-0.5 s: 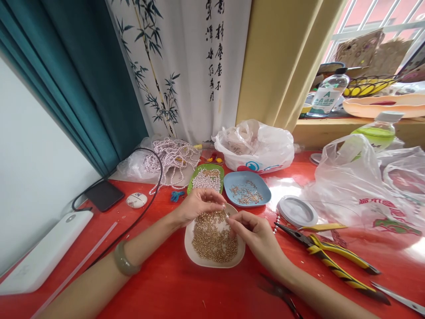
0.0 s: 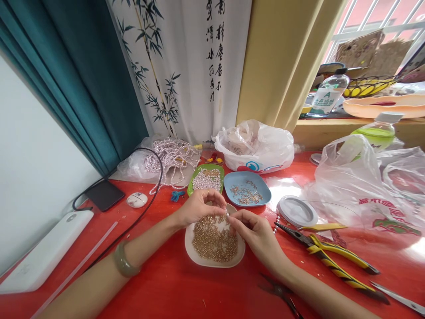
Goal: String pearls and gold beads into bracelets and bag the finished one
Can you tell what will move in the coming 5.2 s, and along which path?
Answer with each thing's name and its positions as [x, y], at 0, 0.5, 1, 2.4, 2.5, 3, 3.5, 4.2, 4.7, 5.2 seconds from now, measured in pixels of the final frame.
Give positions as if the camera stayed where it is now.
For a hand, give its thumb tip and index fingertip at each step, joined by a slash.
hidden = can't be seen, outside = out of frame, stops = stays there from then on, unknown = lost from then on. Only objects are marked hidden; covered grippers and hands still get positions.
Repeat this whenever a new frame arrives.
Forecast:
thin beading wire: [227, 214] [231, 212] [230, 209] [238, 207] [237, 207] [235, 206] stops
left hand: [227, 213]/[224, 207] [229, 211]/[227, 213] [224, 199]/[222, 201] [216, 221]/[219, 224] [215, 216]/[218, 217] [207, 204]/[210, 206] [200, 191]/[208, 192] [219, 223]/[226, 226] [221, 226]/[226, 227] [218, 224]/[224, 226]
right hand: [230, 218]/[230, 227] [235, 215]/[229, 224] [235, 212]/[233, 222] [241, 206]/[239, 214] [241, 206]/[239, 214] [239, 207]/[237, 208] [237, 209]/[235, 216] stops

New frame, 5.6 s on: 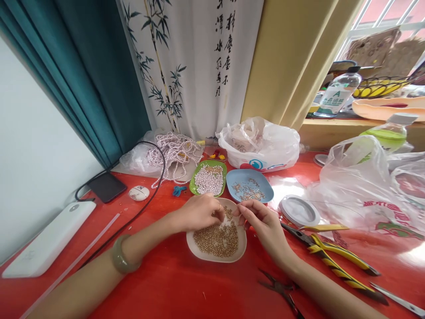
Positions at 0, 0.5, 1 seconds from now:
left hand: [219, 221]/[224, 224] [218, 222]/[221, 224] [229, 203]/[226, 201]
right hand: [240, 206]/[238, 211] [241, 207]/[238, 213] [236, 217]/[238, 228]

